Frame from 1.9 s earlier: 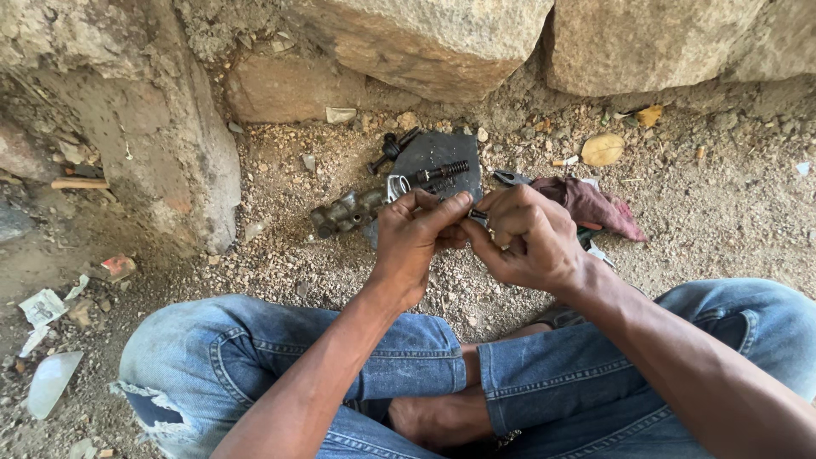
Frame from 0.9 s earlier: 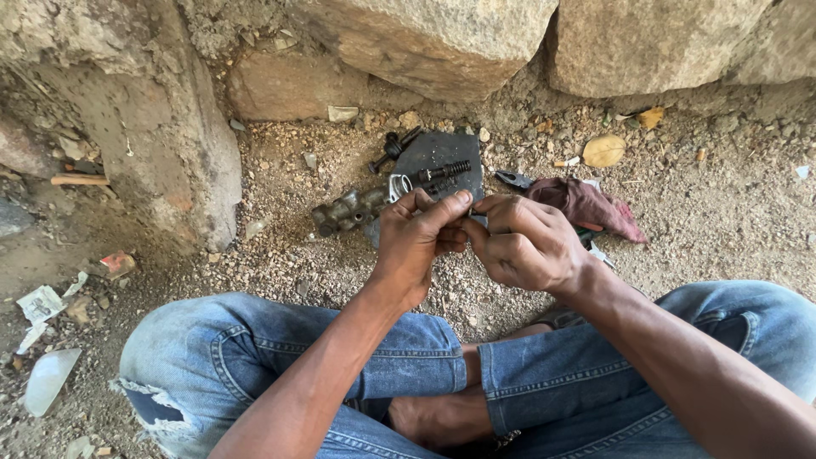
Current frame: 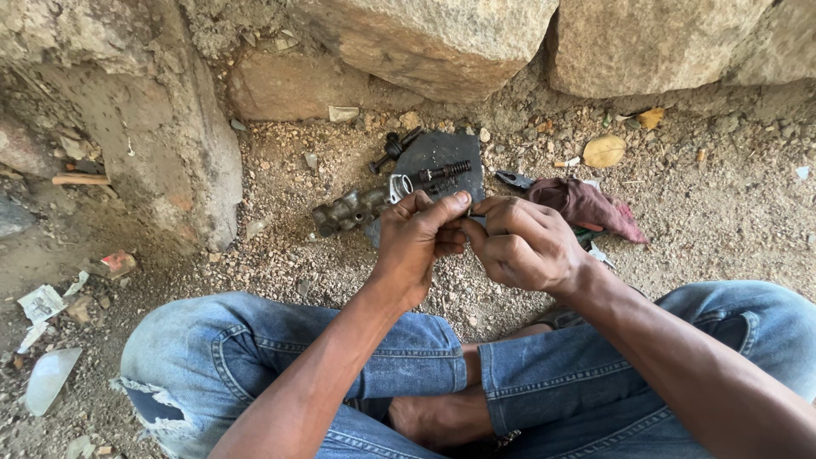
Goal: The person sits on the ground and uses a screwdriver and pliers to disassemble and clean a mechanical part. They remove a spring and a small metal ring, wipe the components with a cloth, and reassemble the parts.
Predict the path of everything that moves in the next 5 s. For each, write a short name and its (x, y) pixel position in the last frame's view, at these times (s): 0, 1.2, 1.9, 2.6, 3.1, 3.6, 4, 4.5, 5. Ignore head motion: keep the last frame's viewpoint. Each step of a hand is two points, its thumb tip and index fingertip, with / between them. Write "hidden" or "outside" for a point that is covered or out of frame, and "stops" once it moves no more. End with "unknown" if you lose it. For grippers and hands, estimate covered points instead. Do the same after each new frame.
small metal piston: (464, 214) (455, 194) (440, 192) stops
left hand: (459, 199)/(441, 218) (449, 195)/(457, 174) (441, 198)/(441, 183) (444, 203)/(447, 189) (445, 202)/(451, 185) (449, 198)/(455, 179) (438, 199)/(438, 174) (447, 202)/(448, 183) (449, 202)/(451, 182)
right hand: (468, 222)/(490, 241) (507, 185)/(500, 154) (483, 212)/(458, 210) (489, 200)/(467, 193) (492, 213)/(459, 212) (501, 193)/(473, 190) (489, 194)/(478, 183) (488, 198)/(469, 196) (497, 208)/(464, 214)

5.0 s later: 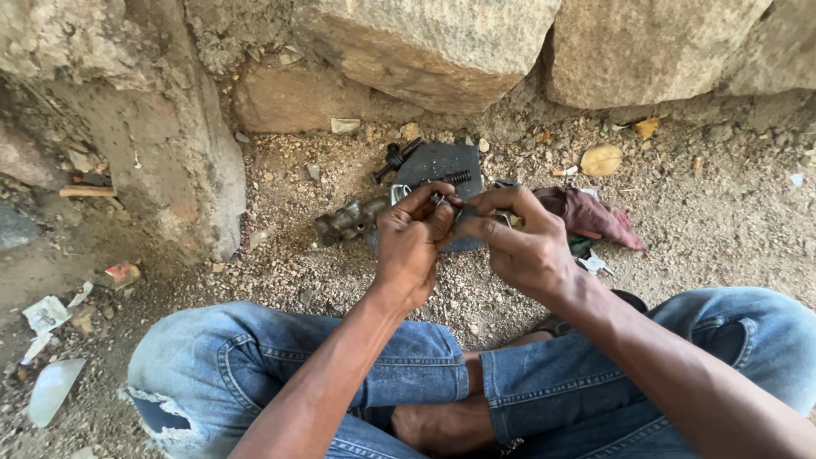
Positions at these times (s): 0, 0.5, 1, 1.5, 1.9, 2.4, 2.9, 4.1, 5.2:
left hand: (449, 211)/(451, 191) (450, 213)/(452, 191) (451, 213)/(451, 190) (450, 216)/(453, 195) (449, 216)/(449, 192) (449, 214)/(450, 188) (438, 199)/(435, 174) (442, 210)/(441, 188) (443, 213)/(444, 189)
right hand: (497, 216)/(464, 223) (496, 208)/(470, 210) (493, 203)/(467, 214) (495, 207)/(470, 213) (471, 217)/(466, 227) (492, 199)/(470, 208) (481, 199)/(473, 202) (478, 220)/(451, 224) (474, 217)/(457, 226)

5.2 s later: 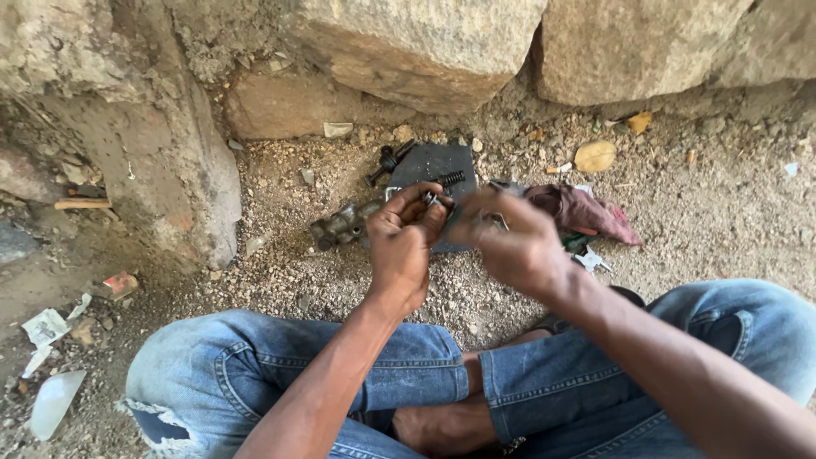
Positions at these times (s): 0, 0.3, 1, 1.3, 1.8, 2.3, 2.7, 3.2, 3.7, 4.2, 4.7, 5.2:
left hand: (439, 213)/(438, 189) (440, 212)/(440, 190) (431, 204)/(424, 175) (433, 205)/(431, 185) (440, 209)/(440, 188) (438, 211)/(438, 193) (440, 212)/(442, 194) (441, 214)/(442, 194) (440, 214)/(440, 194) (431, 208)/(432, 189) (435, 214)/(434, 198) (437, 209)/(439, 189)
right hand: (470, 217)/(452, 227) (474, 213)/(447, 226) (483, 204)/(468, 198) (471, 225)/(454, 226) (481, 213)/(457, 219) (484, 213)/(457, 212) (472, 207)/(455, 224) (483, 212)/(457, 219) (487, 211)/(462, 220) (478, 204)/(463, 208) (481, 220)/(449, 220) (493, 194)/(480, 184)

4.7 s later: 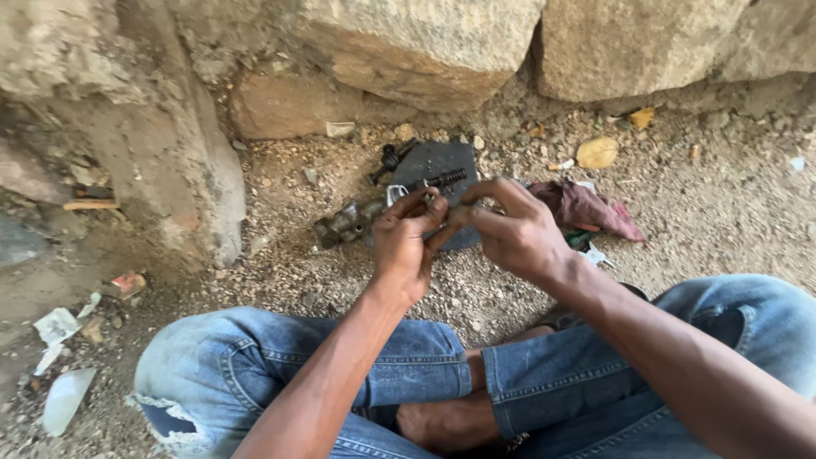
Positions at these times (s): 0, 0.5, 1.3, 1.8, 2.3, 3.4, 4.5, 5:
small green sandpaper piece: hidden hidden hidden (450, 219) hidden hidden (475, 188) (464, 192)
right hand: (483, 217)/(452, 217) (495, 191)/(482, 181) (488, 219)/(457, 217) (487, 230)/(451, 227) (488, 208)/(457, 215) (484, 203)/(461, 211) (481, 199)/(483, 169) (474, 193)/(468, 185)

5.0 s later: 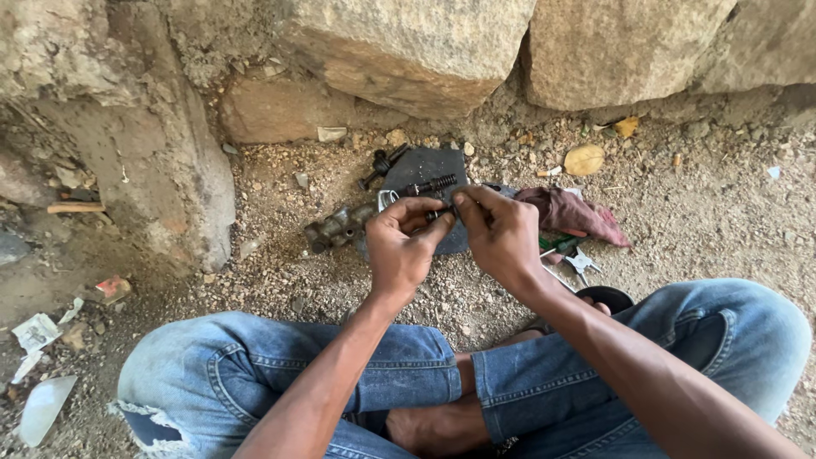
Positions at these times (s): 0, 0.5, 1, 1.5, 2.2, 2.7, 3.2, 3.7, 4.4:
small metal piston: (437, 214) (440, 220) (443, 229) (441, 217) (448, 219) (448, 220) hidden hidden (457, 225)
left hand: (443, 219)/(441, 207) (448, 222)/(448, 211) (454, 230)/(454, 219) (443, 231)/(450, 214) (431, 249)/(437, 213) (435, 245)/(436, 219) (428, 248)/(429, 220) (428, 242)/(430, 216) (430, 243)/(443, 228)
right hand: (464, 198)/(459, 191) (458, 196)/(453, 188) (461, 192)/(457, 184) (465, 196)/(455, 195) (463, 195)/(457, 188) (460, 204)/(449, 191) (456, 208)/(445, 197) (455, 208)/(443, 197) (470, 190)/(460, 181)

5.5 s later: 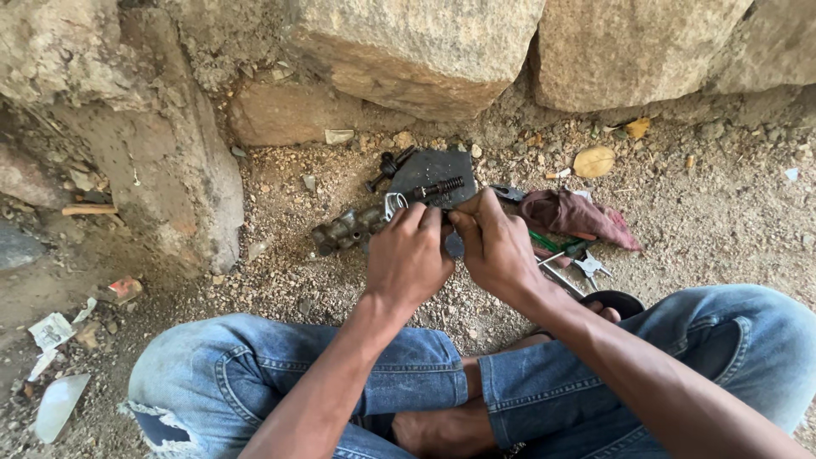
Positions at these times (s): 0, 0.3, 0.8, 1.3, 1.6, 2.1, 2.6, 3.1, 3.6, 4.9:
small green sandpaper piece: hidden hidden hidden (486, 191) (472, 209) (459, 220) (471, 208) (484, 196) (497, 183) (455, 215)
left hand: (432, 250)/(435, 223) (434, 248)/(436, 225) (435, 242)/(433, 219) (441, 223)/(444, 202) (429, 241)/(438, 221) (442, 247)/(441, 228) (445, 246)/(443, 229) (448, 244)/(443, 228) (433, 228)/(447, 212) (439, 240)/(439, 233)
right hand: (460, 212)/(467, 209) (462, 215)/(469, 213) (467, 217)/(468, 214) (493, 178)/(504, 188) (480, 192)/(495, 212) (462, 208)/(478, 221) (460, 211)/(467, 216) (457, 211)/(467, 217) (506, 183)/(503, 170) (465, 202)/(478, 222)

